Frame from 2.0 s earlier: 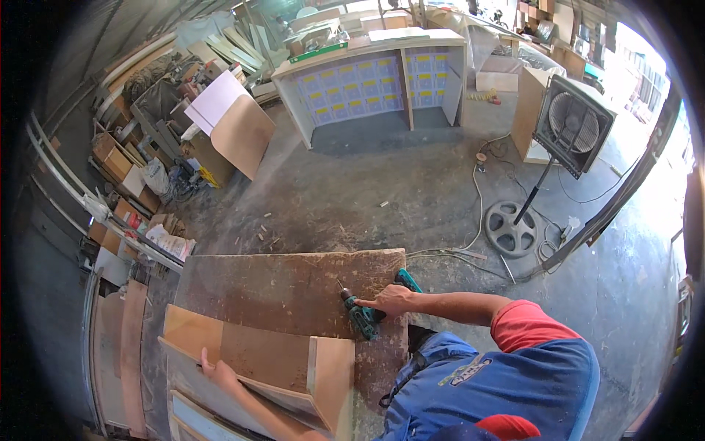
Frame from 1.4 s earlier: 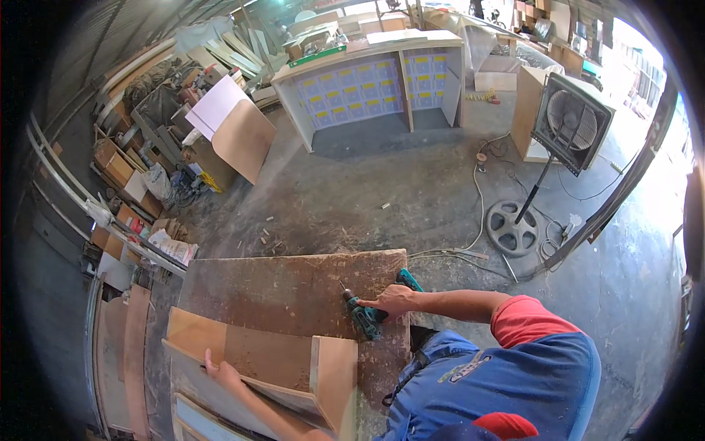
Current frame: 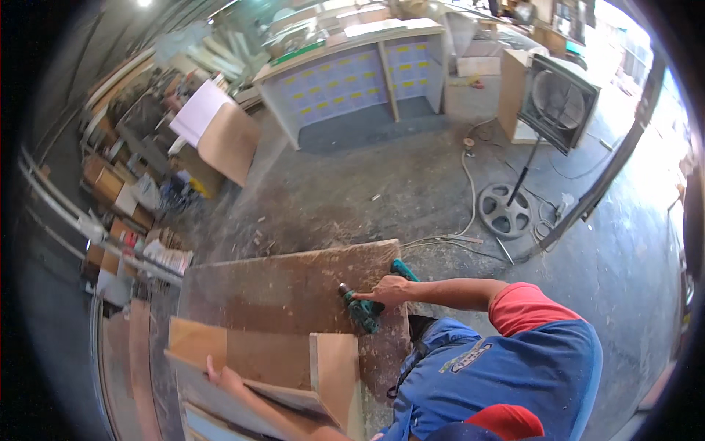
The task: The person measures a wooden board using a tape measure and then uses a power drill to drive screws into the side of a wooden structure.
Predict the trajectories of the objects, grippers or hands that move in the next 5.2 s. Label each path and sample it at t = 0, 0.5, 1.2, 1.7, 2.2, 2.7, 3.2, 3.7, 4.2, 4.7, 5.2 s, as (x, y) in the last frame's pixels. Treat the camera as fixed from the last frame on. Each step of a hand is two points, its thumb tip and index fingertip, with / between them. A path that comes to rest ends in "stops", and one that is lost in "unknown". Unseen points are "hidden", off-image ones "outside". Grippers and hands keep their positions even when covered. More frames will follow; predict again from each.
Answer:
right hand: (388, 308)/(356, 293) (385, 311)/(352, 292) (387, 313)/(353, 292) (387, 314)/(352, 293) (384, 313)/(352, 291) (340, 55)/(348, 26) (373, 268)/(374, 249) (375, 267)/(384, 266) (378, 264)/(386, 264) (373, 248)/(369, 217) (367, 267)/(357, 251)

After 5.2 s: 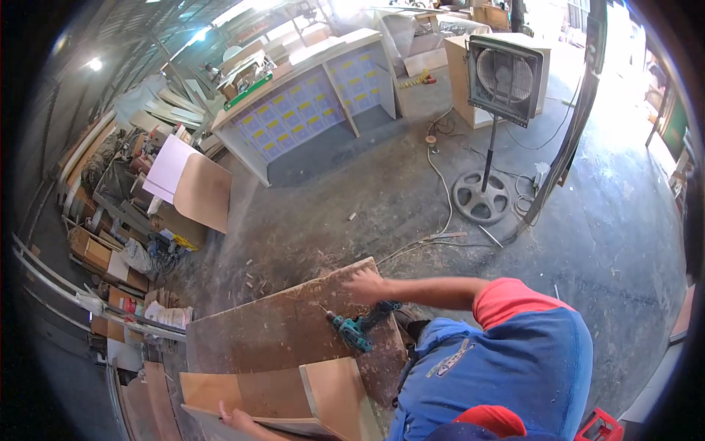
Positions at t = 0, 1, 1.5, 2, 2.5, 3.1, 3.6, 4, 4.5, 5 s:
right hand: (347, 291)/(334, 277) (363, 301)/(363, 296) stops

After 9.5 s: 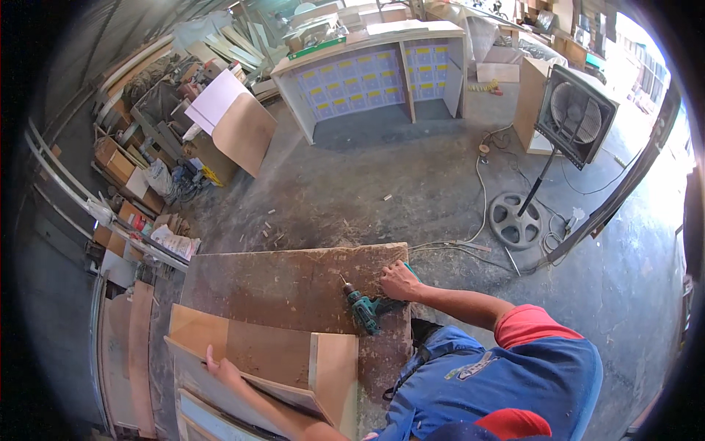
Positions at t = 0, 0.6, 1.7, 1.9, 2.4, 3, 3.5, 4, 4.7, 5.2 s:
plywood box structure: (268, 367) (265, 367) (264, 367) (264, 368) (264, 368) (270, 368) (274, 375) (277, 381) stops
left hand: (222, 359)/(209, 342) (224, 359)/(209, 342) (225, 358)/(210, 342) (224, 358)/(210, 342) (225, 359)/(210, 343) (229, 350)/(213, 339) (224, 356)/(210, 342) (224, 363)/(210, 350) (293, 436)/outside outside
right hand: (385, 284)/(389, 279) (384, 284)/(389, 279) (386, 284)/(389, 279) (386, 283)/(388, 279) (385, 282)/(389, 279) (385, 280)/(386, 274) (385, 282)/(385, 276) (384, 281)/(384, 278) (382, 276)/(378, 272) (284, 291)/(279, 286)

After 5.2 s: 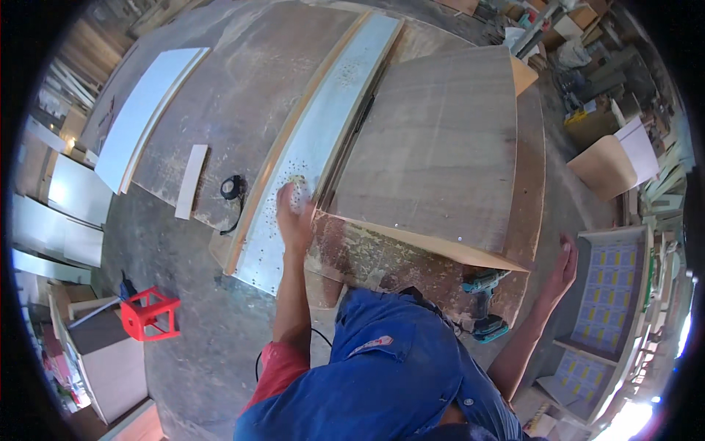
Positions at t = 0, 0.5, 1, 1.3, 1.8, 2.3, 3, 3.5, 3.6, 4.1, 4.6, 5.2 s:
plywood box structure: (435, 160) (446, 159) (448, 161) (451, 163) stops
left hand: (303, 198)/(290, 182) (346, 167)/(333, 149) (349, 148)/(340, 127) stops
right hand: (567, 244)/(564, 233) (544, 170)/(541, 161) (538, 108)/(538, 107) (521, 107)/(529, 102) (509, 112)/(524, 103) unknown

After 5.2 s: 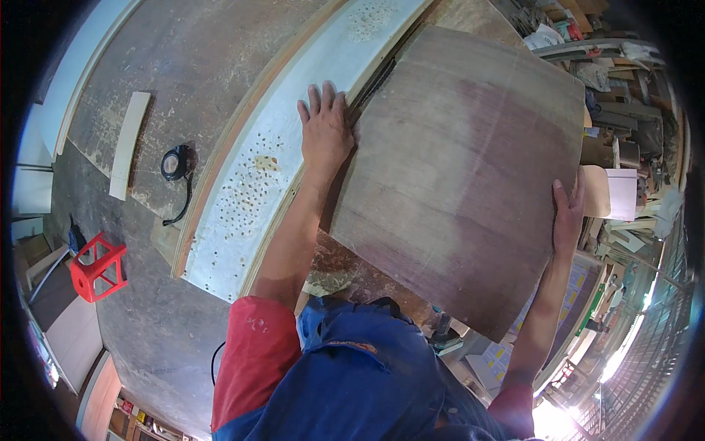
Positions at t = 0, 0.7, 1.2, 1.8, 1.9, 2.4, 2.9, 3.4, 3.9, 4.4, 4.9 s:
long white panel with wooden edges: (290, 112) (290, 112) (306, 104) (314, 98) (307, 98) (317, 92) (303, 94) stops
left hand: (344, 119)/(342, 89) (314, 66)/(300, 43) (308, 47)/(298, 19) (327, 34)/(321, 4) (329, 28)/(318, 5) (344, 51)/(335, 13) (353, 106)/(360, 71) (353, 106)/(361, 71) (351, 106)/(359, 71) (304, 116)/(298, 80) (226, 246)/(203, 228)
right hand: (558, 178)/(575, 164) (557, 181)/(577, 166) (558, 185)/(578, 170) (558, 185)/(579, 170) (558, 184)/(579, 169) (562, 184)/(579, 170) (606, 180)/(597, 172) (590, 152)/(594, 155) (578, 145)/(586, 143) (601, 259)/(615, 238) (469, 339)/(473, 328)

